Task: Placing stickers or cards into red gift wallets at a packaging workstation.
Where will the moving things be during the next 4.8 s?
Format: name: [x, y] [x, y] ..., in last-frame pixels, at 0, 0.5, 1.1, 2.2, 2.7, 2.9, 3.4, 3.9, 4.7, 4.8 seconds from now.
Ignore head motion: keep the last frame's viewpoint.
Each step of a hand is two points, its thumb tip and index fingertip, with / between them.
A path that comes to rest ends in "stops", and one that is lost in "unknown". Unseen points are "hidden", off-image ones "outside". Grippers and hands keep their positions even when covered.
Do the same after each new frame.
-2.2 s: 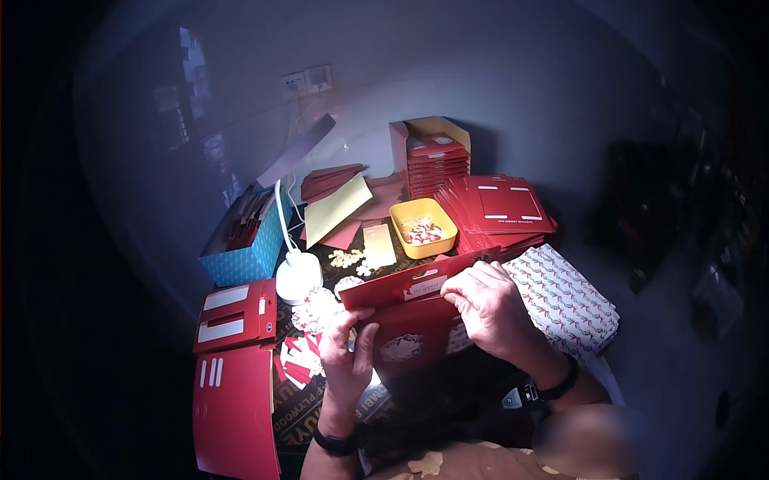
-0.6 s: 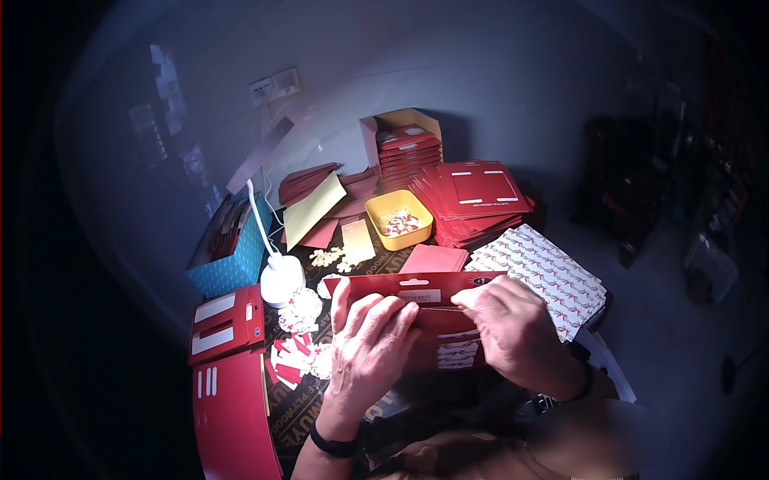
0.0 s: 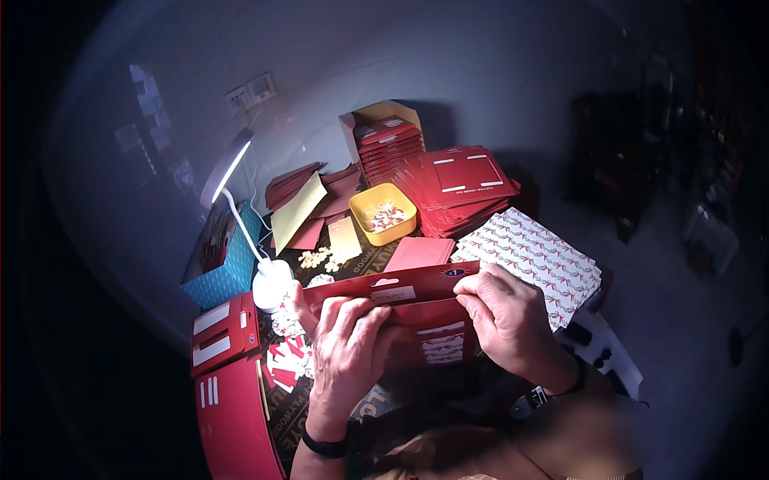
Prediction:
red cardboard gift wallet box: [404, 322] [404, 323] [411, 322] [437, 299] [440, 293] stops
left hand: [394, 329]/[387, 311] [395, 334]/[394, 309] [403, 333]/[402, 310] [431, 303]/[439, 279] [436, 303]/[445, 282] [442, 302]/[454, 279] [444, 301]/[455, 285] [455, 303]/[461, 286] [442, 311]/[441, 294] [442, 311]/[442, 293]
right hand: [462, 300]/[462, 292] [447, 327]/[438, 303] [475, 297]/[474, 280] [481, 300]/[476, 283] [475, 300]/[478, 285] [477, 299]/[473, 286] [477, 302]/[472, 285] [482, 304]/[476, 286] [489, 308]/[499, 297] [485, 310]/[494, 299]

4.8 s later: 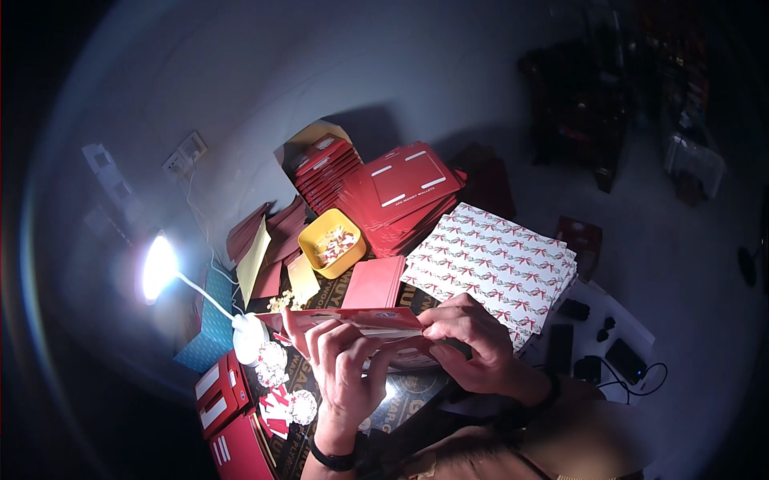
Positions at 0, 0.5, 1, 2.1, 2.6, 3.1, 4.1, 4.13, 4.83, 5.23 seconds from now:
red cardboard gift wallet box: [373, 335] [370, 328] [363, 330] [355, 338] [351, 338] [343, 343] stops
left hand: [389, 349]/[375, 338] [397, 342]/[384, 325] [405, 335]/[400, 314] [312, 330]/[308, 311] [318, 333]/[311, 310] [308, 337]/[312, 322] [313, 341]/[311, 329] stops
right hand: [430, 345]/[430, 336] [423, 334]/[427, 327] [433, 322]/[423, 314] [373, 337]/[338, 329] [356, 328]/[333, 319] [354, 340]/[316, 336] [350, 345]/[325, 335] [351, 345]/[326, 334] [351, 345]/[319, 337] [355, 343]/[320, 337]

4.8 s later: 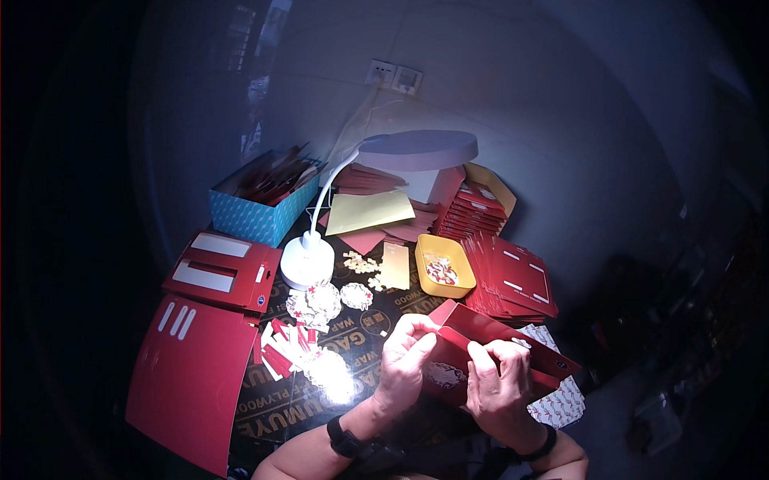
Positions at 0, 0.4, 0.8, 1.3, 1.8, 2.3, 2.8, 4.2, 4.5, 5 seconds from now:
red cardboard gift wallet box: [469, 356] [470, 356] [470, 356] [475, 361] [477, 360] [476, 359] [477, 358] [485, 361] [480, 360] [477, 352]
left hand: [431, 334]/[433, 325] [431, 334]/[433, 322] [427, 336]/[430, 322] [417, 343]/[431, 338] [424, 347]/[434, 339] [423, 348]/[433, 340] [416, 342]/[429, 336] [426, 337]/[426, 333] [422, 335]/[423, 329] [421, 317]/[428, 320]
right hand: [475, 364]/[473, 343] [479, 365]/[473, 343] [472, 377]/[466, 360] [473, 375]/[467, 356] [467, 371]/[469, 350] [463, 367]/[465, 355] [467, 367]/[468, 358] [463, 368]/[470, 361] [482, 367]/[489, 355] [483, 353]/[488, 343]

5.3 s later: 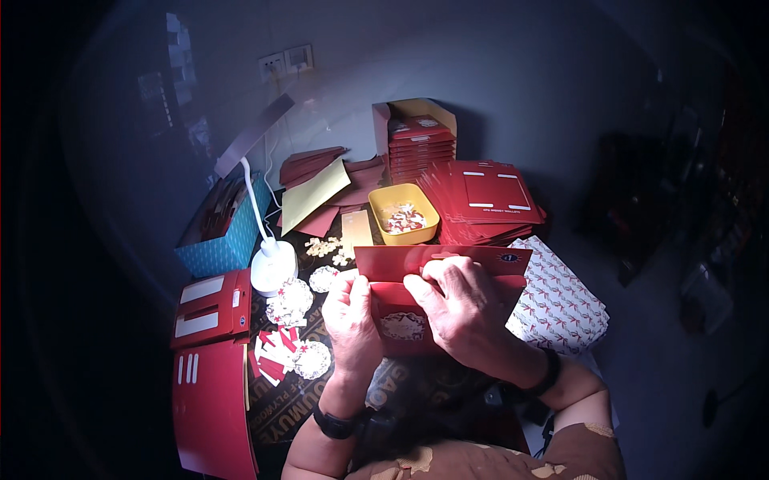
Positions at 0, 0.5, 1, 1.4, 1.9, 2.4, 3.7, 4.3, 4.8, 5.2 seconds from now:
left hand: [362, 279]/[372, 277] [364, 281]/[372, 277] [361, 287]/[370, 280] [359, 289]/[367, 282] [372, 296]/[377, 283] [379, 306]/[385, 288] [382, 296]/[387, 287] stops
right hand: [430, 300]/[420, 274] [429, 308]/[415, 283] [425, 314]/[408, 288] [424, 311]/[409, 286] [428, 314]/[433, 288] [439, 304]/[436, 291] [427, 308]/[425, 287] [423, 312]/[416, 290] stops

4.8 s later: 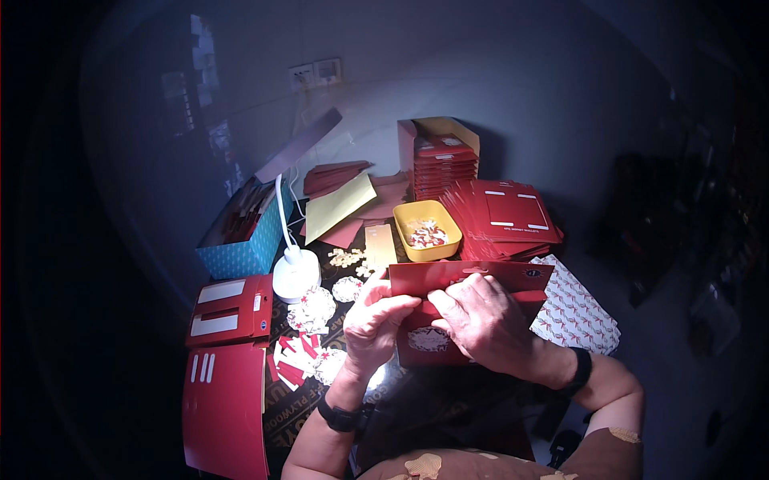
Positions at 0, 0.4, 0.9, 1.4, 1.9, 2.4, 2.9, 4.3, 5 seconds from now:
red cardboard gift wallet box: [457, 316] [456, 316] [458, 317] [455, 316] [460, 316] [458, 319] [471, 332] [467, 343] [465, 338]
left hand: [409, 311]/[414, 301] [411, 313]/[416, 304] [410, 313]/[416, 304] [407, 314]/[415, 304] [403, 316]/[409, 304] [410, 314]/[413, 294] [458, 340]/[477, 325] [464, 353]/[475, 340] [461, 354]/[473, 338]
right hand: [446, 321]/[443, 300] [443, 323]/[441, 304] [439, 323]/[442, 306] [440, 321]/[441, 308] [546, 313]/[564, 275] [510, 328]/[507, 314] [495, 362]/[499, 338] [506, 374]/[516, 362] [510, 377]/[519, 363]

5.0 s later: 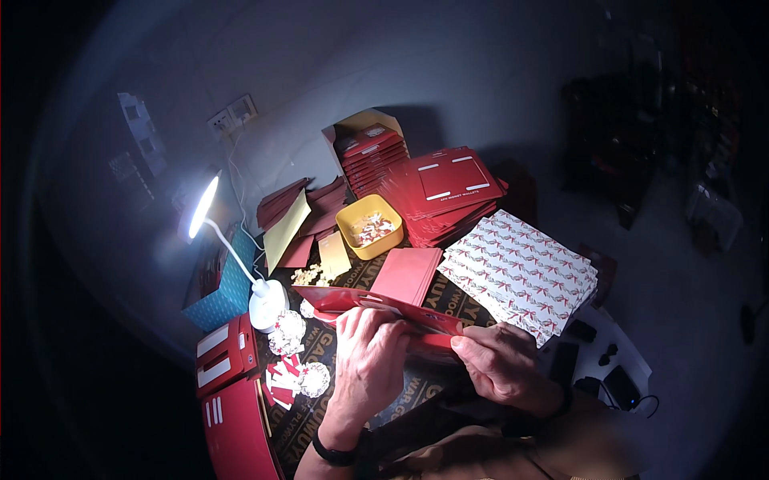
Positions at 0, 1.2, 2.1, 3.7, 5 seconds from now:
left hand: [403, 342]/[406, 325] [406, 342]/[403, 334] [423, 351]/[415, 335] [425, 352]/[407, 334] [431, 348]/[409, 333]
right hand: [461, 354]/[453, 342] [461, 354]/[471, 340] [463, 356]/[465, 350] stops

